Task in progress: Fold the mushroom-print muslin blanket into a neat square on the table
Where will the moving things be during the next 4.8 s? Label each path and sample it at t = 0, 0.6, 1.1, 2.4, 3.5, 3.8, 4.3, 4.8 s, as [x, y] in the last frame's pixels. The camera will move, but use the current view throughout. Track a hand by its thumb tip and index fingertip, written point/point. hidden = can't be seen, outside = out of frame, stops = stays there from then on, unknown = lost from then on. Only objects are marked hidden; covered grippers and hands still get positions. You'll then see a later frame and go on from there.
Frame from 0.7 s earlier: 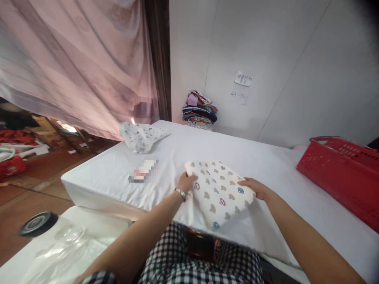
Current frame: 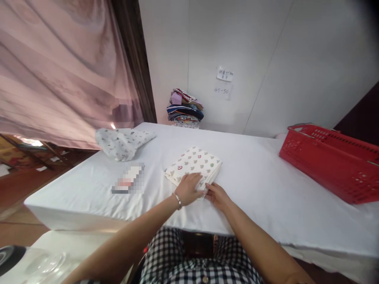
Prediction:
mushroom-print muslin blanket: [194, 167] [195, 168] [195, 168] [194, 179] stops
left hand: [206, 193]/[204, 177] [191, 192]/[203, 180] [191, 190]/[200, 182] [176, 191]/[171, 191] [184, 198]/[174, 191] [185, 205]/[169, 186] [183, 204]/[181, 199] [179, 206]/[181, 198]
right hand: [206, 184]/[205, 181] [216, 178]/[214, 177] [222, 158]/[219, 160] [218, 177]/[222, 181] [223, 178]/[224, 174] [223, 182]/[224, 170] [229, 181]/[224, 174] [228, 177]/[225, 170]

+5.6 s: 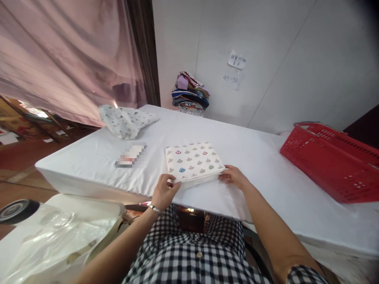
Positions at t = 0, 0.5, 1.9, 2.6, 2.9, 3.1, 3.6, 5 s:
left hand: [180, 182]/[175, 180] [178, 178]/[171, 174] [178, 180]/[165, 172] [179, 177]/[169, 173] [185, 190]/[176, 168] [181, 187]/[181, 169] [179, 183]/[181, 171] [175, 185]/[180, 175]
right hand: [222, 171]/[221, 168] [225, 162]/[221, 165] [219, 168]/[222, 158] [217, 159]/[218, 154] [217, 158]/[216, 154] [217, 156]/[216, 154] [216, 153]/[215, 144] [215, 164]/[220, 157]

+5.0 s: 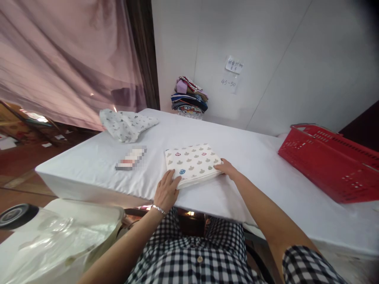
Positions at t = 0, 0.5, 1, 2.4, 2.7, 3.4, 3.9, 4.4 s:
mushroom-print muslin blanket: [192, 163] [192, 163] [197, 155] [199, 163] stops
left hand: [175, 188]/[180, 178] [172, 184]/[177, 174] [163, 156]/[171, 152] [176, 186]/[175, 166] [179, 170]/[174, 177] [180, 172]/[173, 180] [180, 170]/[173, 166] [178, 146]/[177, 151]
right hand: [215, 167]/[219, 159] [215, 161]/[219, 155] [221, 145]/[218, 141] [219, 170]/[221, 164] [220, 169]/[222, 164] [218, 168]/[220, 170] [220, 163]/[222, 163] [216, 150]/[218, 149]

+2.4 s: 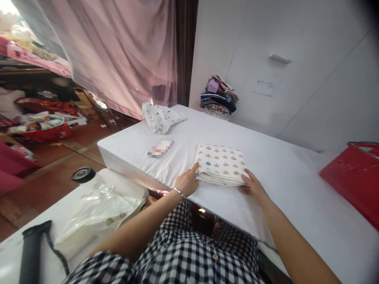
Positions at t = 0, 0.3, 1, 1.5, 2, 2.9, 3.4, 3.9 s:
left hand: [196, 181]/[197, 162] [201, 166]/[195, 171] [201, 168]/[194, 175] [202, 166]/[195, 161] [203, 143]/[200, 148] [204, 146]/[197, 141] [217, 185]/[222, 171] [220, 173]/[219, 169]
right hand: [242, 175]/[245, 169] [243, 175]/[246, 170] [241, 174]/[242, 176] [243, 169]/[245, 169] [240, 153]/[242, 153] [240, 154]/[243, 151] [252, 177]/[252, 173] [250, 183]/[250, 177]

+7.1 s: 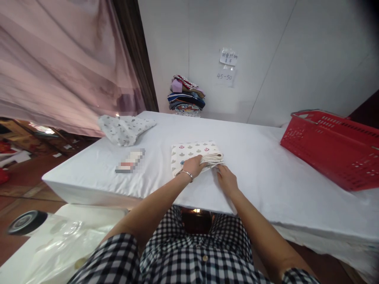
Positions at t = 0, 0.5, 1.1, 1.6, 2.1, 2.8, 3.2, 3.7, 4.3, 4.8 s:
left hand: [207, 163]/[201, 161] [206, 162]/[200, 160] [205, 162]/[201, 159] [205, 163]/[203, 159] [203, 155]/[202, 151] [206, 168]/[208, 167] [206, 171]/[209, 166] [191, 180]/[193, 169] [176, 179]/[179, 174] [178, 169]/[174, 175]
right hand: [219, 173]/[216, 165] [212, 168]/[212, 167] [206, 171]/[208, 174] [216, 169]/[213, 171] [215, 170]/[214, 172] [222, 170]/[221, 171] [228, 163]/[227, 167] [221, 163]/[227, 160] [220, 163]/[223, 161] [218, 161]/[223, 161]

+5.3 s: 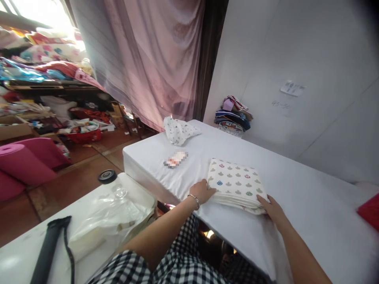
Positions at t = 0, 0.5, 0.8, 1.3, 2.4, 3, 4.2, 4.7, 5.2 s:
mushroom-print muslin blanket: [236, 184] [233, 187] [231, 187] [230, 190] [230, 185] [228, 176] [225, 175] stops
left hand: [215, 189]/[207, 186] [209, 183]/[206, 176] [206, 181]/[205, 170] [224, 173]/[219, 162] [213, 179]/[206, 177] [207, 162]/[203, 160] [226, 193]/[225, 195] stops
right hand: [258, 195]/[262, 195] [253, 201]/[256, 196] [253, 204]/[262, 194] [238, 179]/[244, 174] [251, 196]/[261, 193] [246, 193]/[255, 191] [242, 195]/[239, 195] [236, 197]/[234, 195] [233, 198]/[232, 193]

